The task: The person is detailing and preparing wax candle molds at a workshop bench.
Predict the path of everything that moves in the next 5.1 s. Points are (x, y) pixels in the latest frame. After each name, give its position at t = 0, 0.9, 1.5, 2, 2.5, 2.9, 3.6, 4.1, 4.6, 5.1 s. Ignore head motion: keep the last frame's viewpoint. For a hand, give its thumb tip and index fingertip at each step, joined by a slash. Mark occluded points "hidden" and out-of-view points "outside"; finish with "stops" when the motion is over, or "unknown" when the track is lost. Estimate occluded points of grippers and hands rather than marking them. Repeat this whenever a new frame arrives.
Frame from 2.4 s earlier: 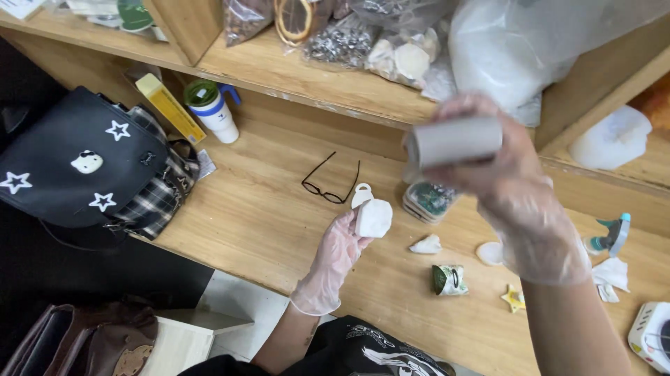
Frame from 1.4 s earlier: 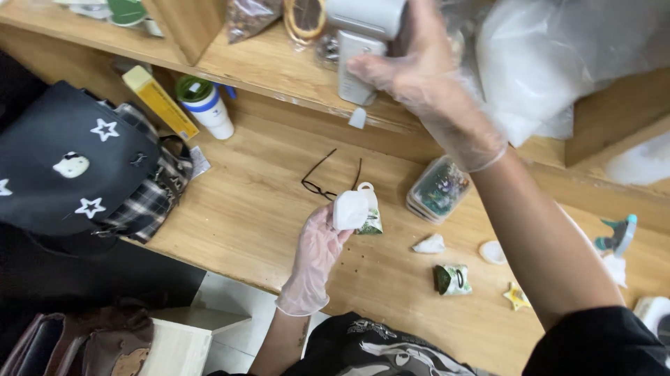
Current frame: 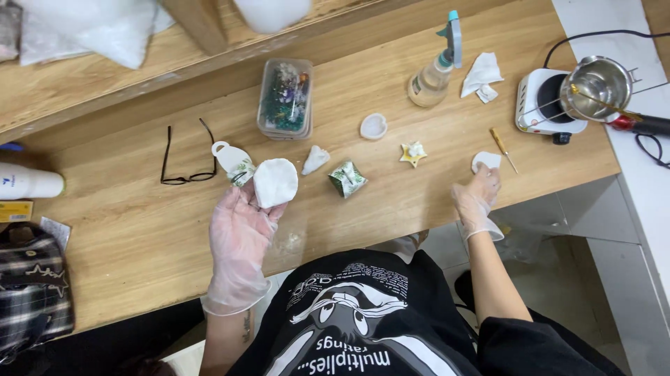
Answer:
white petal mold half with wax layer: (275, 183) (430, 149) (453, 156) (459, 162) (476, 166) (481, 167) (466, 163) (441, 150) (439, 144) (441, 142)
white silicone petal mold half: (486, 162) (471, 150) (459, 152) (461, 158) (478, 163) (483, 164) (468, 160) (441, 148) (439, 142) (441, 140)
left hand: (231, 189)/(255, 172) (406, 140)/(421, 135) (447, 156)/(450, 142) (453, 164)/(452, 146) (464, 171)/(468, 148) (471, 173)/(476, 150) (451, 164)/(456, 145) (427, 152)/(436, 137) (422, 153)/(427, 138) (424, 150)/(427, 133)
right hand: (457, 183)/(481, 163) (495, 136)/(495, 130) (480, 139)/(498, 121) (480, 152)/(466, 140) (475, 159)/(472, 145) (481, 159)/(477, 143) (481, 151)/(473, 147) (466, 144)/(447, 146) (433, 157)/(432, 145) (435, 155)/(431, 141)

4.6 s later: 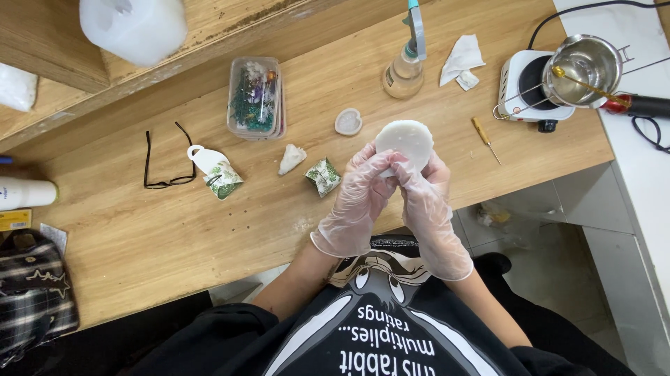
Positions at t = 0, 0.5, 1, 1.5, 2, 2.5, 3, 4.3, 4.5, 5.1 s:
white petal mold half with wax layer: (404, 147) (405, 146) (420, 161) (416, 160) (410, 150) (422, 158) (432, 167) (474, 130) (488, 116) (514, 130)
white silicone petal mold half: (404, 145) (405, 144) (421, 160) (416, 159) (410, 148) (423, 158) (434, 166) (476, 128) (489, 115) (516, 129)
gold spoon: (584, 86) (584, 86) (584, 86) (584, 86) (584, 86) (584, 86) (584, 86) (622, 52) outside outside
left hand: (386, 156)/(393, 141) (388, 153)/(392, 136) (406, 166)/(413, 146) (405, 164)/(412, 143) (395, 155)/(401, 137) (406, 163)/(412, 144) (420, 169)/(427, 152) (459, 128)/(469, 116) (474, 113)/(484, 104) (498, 134)/(507, 118)
right hand: (398, 161)/(398, 147) (399, 158)/(397, 144) (417, 148)/(409, 138) (431, 144)/(416, 136) (412, 161)/(405, 145) (431, 158)/(417, 136) (423, 156)/(430, 147) (573, 74)/(571, 69) (590, 61)/(575, 52) (529, 115)/(514, 106)

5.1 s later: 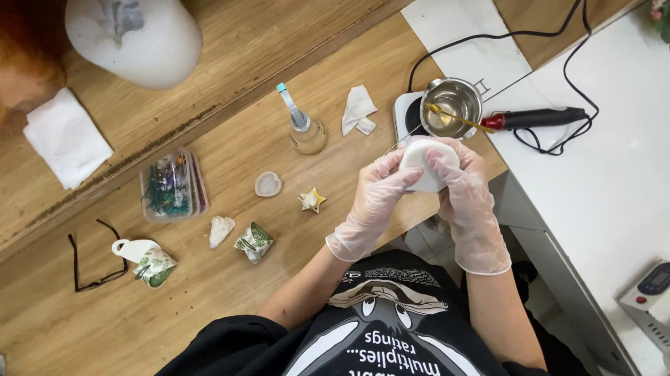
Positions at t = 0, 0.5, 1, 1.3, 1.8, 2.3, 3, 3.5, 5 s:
white silicone petal mold half: (429, 164) (430, 166) (424, 159) (422, 161) (423, 158) (420, 167) (495, 134) (434, 167) (440, 167)
left hand: (416, 171)/(422, 152) (417, 170)/(424, 155) (409, 164)/(416, 145) (407, 167)/(415, 149) (409, 166)/(411, 143) (388, 150)/(412, 146) (373, 147)/(414, 144) (410, 160)/(426, 155) (430, 181)/(433, 155)
right hand: (433, 154)/(422, 145) (417, 156)/(412, 148) (434, 161)/(423, 147) (427, 166)/(418, 140) (416, 184)/(427, 122) (409, 195)/(410, 136) (545, 124)/(489, 111) (420, 199)/(434, 119) (440, 171)/(436, 151)

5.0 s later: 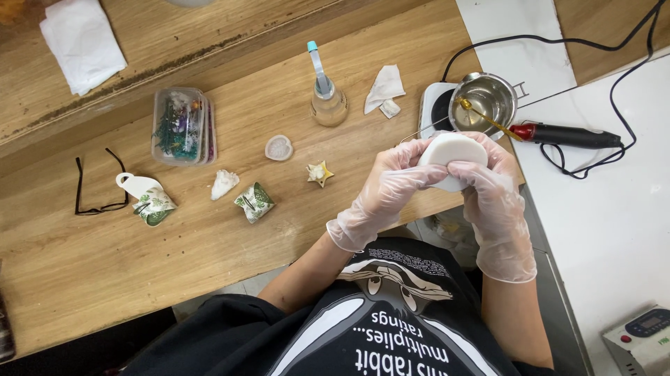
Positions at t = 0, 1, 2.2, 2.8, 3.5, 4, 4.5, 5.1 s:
white petal mold half with wax layer: (452, 163) (444, 156) (441, 160) (447, 162) (427, 162) (397, 152) (307, 165) (339, 152)
white silicone petal mold half: (454, 159) (510, 133) (440, 155) (445, 157) (424, 162) (472, 130) (353, 179) hidden
left hand: (443, 171)/(449, 145) (404, 134)/(428, 133) (432, 167)/(438, 146) (437, 170)/(444, 143) (422, 156)/(432, 145) (358, 139)/(383, 138) (272, 168)/(292, 157) (294, 148)/(330, 137)
right hand: (454, 163)/(453, 141) (563, 120)/(508, 93) (436, 171)/(471, 97) (443, 165)/(440, 127) (412, 186)/(419, 125) (524, 111)/(485, 89) (362, 163)/(364, 167) (395, 165)/(410, 155)

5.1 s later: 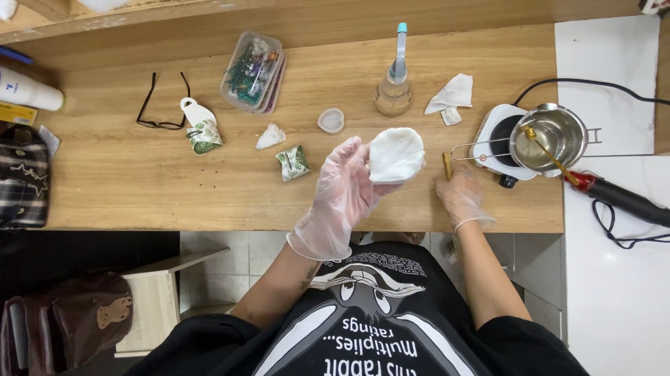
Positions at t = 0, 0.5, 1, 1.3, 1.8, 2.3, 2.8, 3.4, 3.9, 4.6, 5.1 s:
white petal mold half with wax layer: (396, 156) (476, 157) (532, 146) (533, 143) (532, 139) (529, 136) (529, 137) (532, 139) (534, 139) (535, 137) (540, 138)
wooden-handled needle tool: (449, 172) (482, 203) (626, 197) (613, 183) (612, 178) (620, 183) (627, 182) (633, 187) (632, 187) (641, 191) (640, 188)
left hand: (353, 138)/(390, 136) (438, 120)/(500, 138) (525, 127)/(557, 137) (527, 126)/(555, 130) (527, 124)/(554, 127) (521, 119)/(552, 123) (519, 116)/(550, 122) (521, 117)/(551, 124) (524, 121)/(557, 129) (521, 116)/(555, 129) (529, 118)/(563, 127)
right hand: (437, 179)/(456, 173) (474, 203)/(475, 203) (626, 190)/(627, 190) (613, 178)/(603, 176) (614, 173)/(602, 171) (619, 178)/(609, 177) (621, 170)/(615, 167) (627, 174)/(624, 172) (624, 172)/(622, 172) (636, 177)/(635, 176) (635, 176)/(632, 175)

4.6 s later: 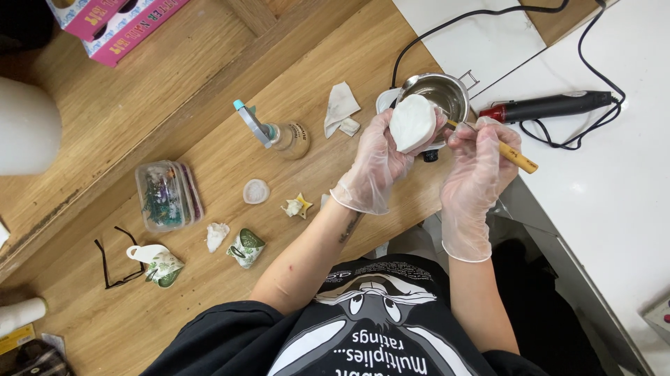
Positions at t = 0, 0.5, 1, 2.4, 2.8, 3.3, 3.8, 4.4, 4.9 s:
white petal mold half with wax layer: (412, 122) (416, 121) (416, 117) (422, 105) (423, 105) (424, 105) (427, 108) (432, 111) (432, 112)
wooden-handled needle tool: (494, 143) (491, 142) (498, 147) (488, 160) (492, 160) (499, 158) (506, 149) (509, 147) (509, 143)
left hand: (389, 111)/(426, 107) (395, 110)/(430, 103) (392, 106)/(427, 99) (399, 82)/(435, 65) (398, 81)/(433, 67) (399, 82)/(436, 66) (402, 79)/(444, 68) (408, 83)/(453, 72) (408, 83)/(452, 73)
right hand: (489, 130)/(491, 128) (485, 130)/(487, 129) (491, 132)/(492, 129) (464, 144)/(473, 145) (467, 144)/(478, 144) (479, 138)/(487, 139) (487, 130)/(492, 132) (490, 127)/(494, 130) (489, 122)/(495, 126)

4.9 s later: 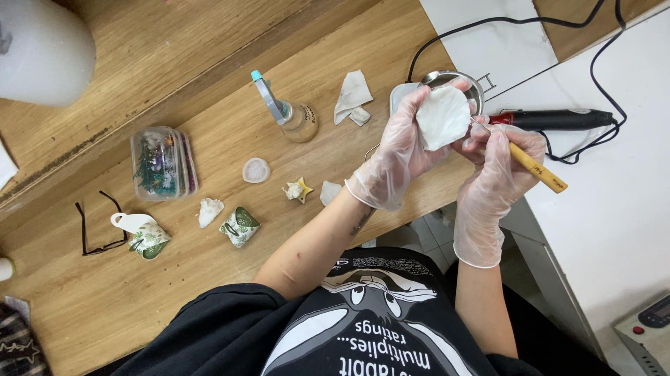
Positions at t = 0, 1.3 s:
wooden-handled needle tool: (517, 154) (537, 131)
left hand: (422, 86)/(466, 81) (435, 90)/(480, 104)
right hand: (500, 132)/(505, 137) (513, 113)/(517, 120)

